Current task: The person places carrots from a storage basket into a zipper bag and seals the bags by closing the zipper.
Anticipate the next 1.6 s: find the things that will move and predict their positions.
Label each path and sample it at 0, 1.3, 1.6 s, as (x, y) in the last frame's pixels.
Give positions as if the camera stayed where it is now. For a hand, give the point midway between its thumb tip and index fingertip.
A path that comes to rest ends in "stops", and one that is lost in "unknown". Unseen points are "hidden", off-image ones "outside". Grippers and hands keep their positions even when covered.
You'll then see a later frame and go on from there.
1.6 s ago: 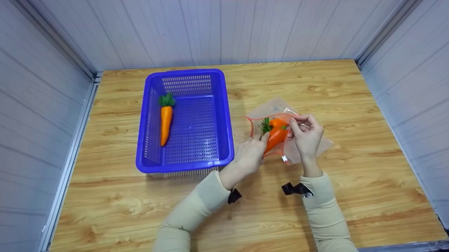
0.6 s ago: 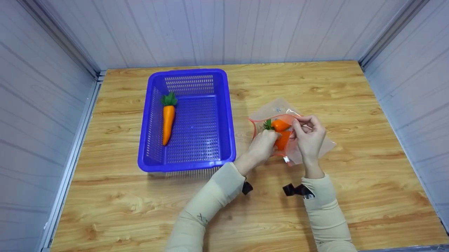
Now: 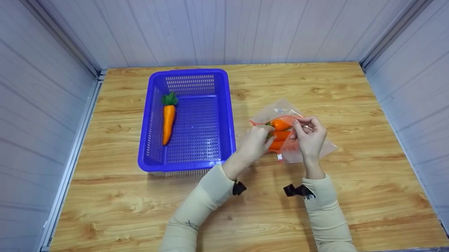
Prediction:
left hand: (274, 133) (220, 101) (207, 98)

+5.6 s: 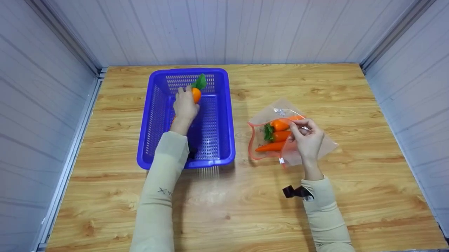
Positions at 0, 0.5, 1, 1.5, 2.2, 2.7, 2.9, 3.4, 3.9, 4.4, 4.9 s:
light orange carrot with green leaves: (190, 102) (208, 107) (227, 121) (247, 140) (265, 149) (268, 145) (271, 142) (273, 137) (276, 138) stops
left hand: (191, 95) (209, 98) (229, 113) (250, 132) (267, 141) (273, 137) (276, 135) (278, 130) (283, 126) (279, 133) (276, 135)

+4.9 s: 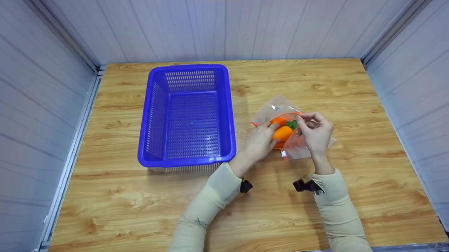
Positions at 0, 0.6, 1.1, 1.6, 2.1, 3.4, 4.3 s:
clear zipper bag with orange seal: (290, 129) (289, 130) (289, 129) (288, 131) (288, 134) (275, 115) (269, 113)
light orange carrot with green leaves: (278, 137) (278, 139) (279, 139) (284, 138) (288, 138) (275, 120) (269, 116)
left hand: (277, 131) (257, 127) (255, 127) (259, 125) (261, 116) (241, 84) (227, 83)
right hand: (297, 116) (298, 118) (299, 119) (303, 117) (310, 113) (320, 124) (312, 123)

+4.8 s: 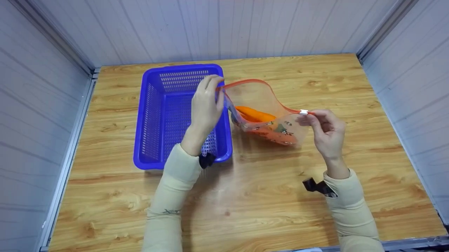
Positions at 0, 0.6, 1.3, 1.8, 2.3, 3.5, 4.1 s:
clear zipper bag with orange seal: hidden (263, 117) (255, 115) (262, 122) (269, 125) (281, 118) (282, 118)
light orange carrot with green leaves: hidden (263, 121) (250, 118) (265, 124) (267, 122) stops

